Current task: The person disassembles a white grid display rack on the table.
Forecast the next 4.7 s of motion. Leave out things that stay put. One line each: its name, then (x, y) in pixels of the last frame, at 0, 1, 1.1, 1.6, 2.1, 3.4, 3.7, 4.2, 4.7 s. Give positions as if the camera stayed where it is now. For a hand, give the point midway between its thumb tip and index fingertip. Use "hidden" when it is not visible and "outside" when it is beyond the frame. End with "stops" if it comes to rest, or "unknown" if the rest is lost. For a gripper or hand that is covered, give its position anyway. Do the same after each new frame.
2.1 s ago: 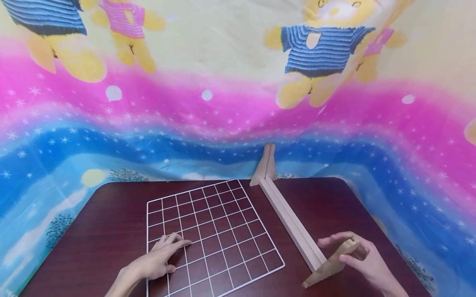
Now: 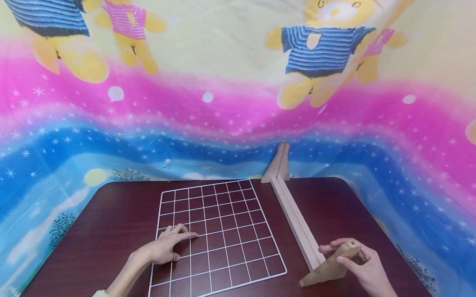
left hand: (190, 248) (192, 246) (192, 246) (192, 245) (193, 245) (194, 241) stops
right hand: (337, 251) (337, 252) (336, 252) (336, 252) (336, 252) (336, 252) (336, 252) (336, 249) (335, 231)

